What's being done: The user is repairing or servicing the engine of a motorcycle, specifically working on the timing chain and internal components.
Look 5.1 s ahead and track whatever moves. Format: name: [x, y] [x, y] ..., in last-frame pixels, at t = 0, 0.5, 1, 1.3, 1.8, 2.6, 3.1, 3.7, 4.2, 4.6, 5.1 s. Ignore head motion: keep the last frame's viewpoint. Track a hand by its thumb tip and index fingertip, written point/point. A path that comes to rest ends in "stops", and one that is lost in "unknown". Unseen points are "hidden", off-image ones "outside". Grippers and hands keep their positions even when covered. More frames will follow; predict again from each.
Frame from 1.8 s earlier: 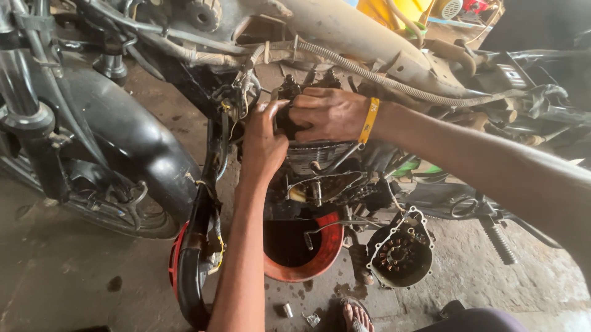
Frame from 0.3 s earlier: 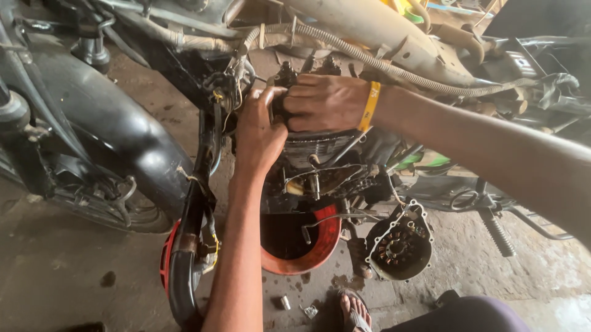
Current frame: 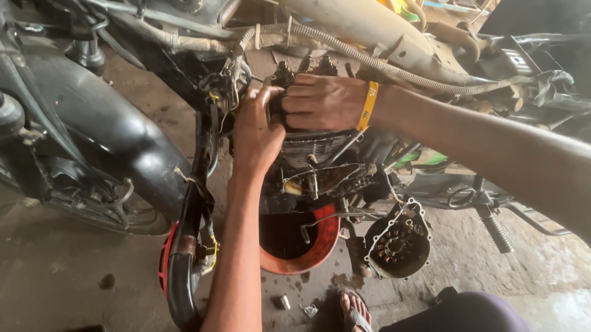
camshaft sprocket with timing chain: [279, 108] [282, 109] [279, 109] [278, 109] [278, 110] [280, 109] [280, 113] [278, 112] [281, 112] [280, 111] [304, 119]
right hand: [314, 123]/[296, 122] [321, 125]/[295, 122] [315, 128]/[291, 118] [311, 131]/[291, 117] [312, 130]/[289, 117] [311, 126]/[293, 119] [307, 129]/[295, 122] [315, 107]/[295, 110] [314, 125]/[296, 125] [309, 129]/[297, 123] [312, 132]/[327, 130]

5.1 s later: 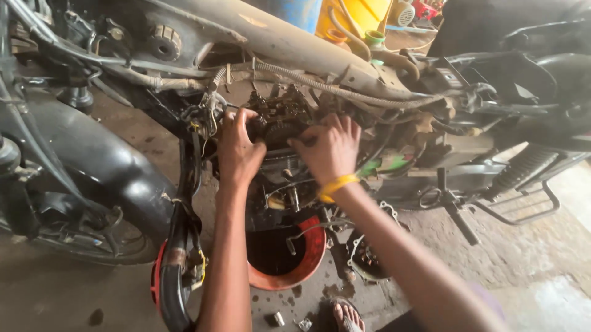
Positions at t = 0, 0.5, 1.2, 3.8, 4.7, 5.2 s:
left hand: [256, 144]/[252, 117] [265, 143]/[250, 112] [274, 137]/[253, 110] outside outside outside
right hand: [291, 145]/[303, 142] [290, 135]/[300, 133] [295, 135]/[302, 131] outside outside outside

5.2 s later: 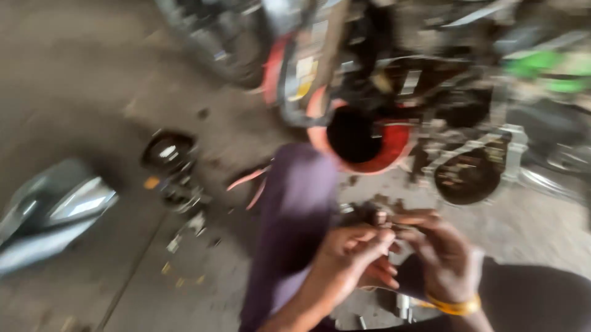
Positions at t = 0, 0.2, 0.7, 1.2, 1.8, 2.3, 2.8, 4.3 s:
small metal bolt: [392, 227] [437, 223] [469, 209] [493, 115] [577, 97] [572, 99] [568, 102] [555, 107]
left hand: [384, 242]/[393, 243] [271, 256]/[278, 240] [215, 251]/[215, 241] [318, 167]/[314, 153] [401, 65]/[394, 61] [409, 58]/[404, 54] [410, 56]/[405, 51] [399, 68]/[401, 87]
right hand: [410, 235]/[407, 221] [451, 226]/[448, 220] [481, 217]/[481, 205] [502, 124]/[505, 114] [575, 107]/[587, 96] [572, 108]/[584, 96] [566, 112]/[578, 100] [555, 116]/[565, 104]

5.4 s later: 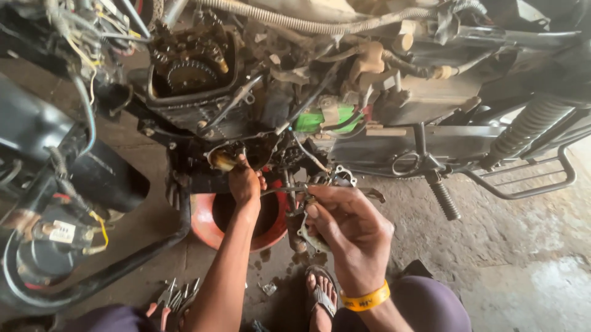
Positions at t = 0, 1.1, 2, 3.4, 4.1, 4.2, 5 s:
small metal bolt: [309, 199] [292, 212] [285, 218] [278, 196] hidden hidden [268, 111]
left hand: [239, 154]/[254, 167] [242, 161]/[253, 172] [243, 163]/[254, 173] [244, 175]/[245, 179] [245, 146]/[244, 121] [248, 143]/[246, 117] [256, 124]/[253, 116]
right hand: [315, 212]/[318, 191] [299, 224]/[301, 202] [294, 233]/[294, 212] [287, 208]/[285, 193] [254, 125]/[255, 113] [255, 121]/[259, 111] [268, 117]/[274, 110]

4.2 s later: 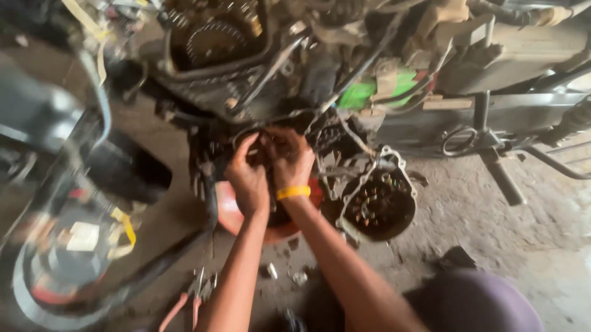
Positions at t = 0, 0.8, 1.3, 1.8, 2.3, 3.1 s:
left hand: [257, 162]/[255, 136] [264, 141]/[261, 132] [269, 133]/[266, 125] [272, 133]/[267, 128] [272, 133]/[263, 122] [275, 130]/[272, 121]
right hand: [264, 142]/[269, 131] [278, 134]/[284, 126] [281, 130]/[286, 122] [280, 133]/[283, 129] [282, 133]/[284, 127] [277, 133]/[279, 127]

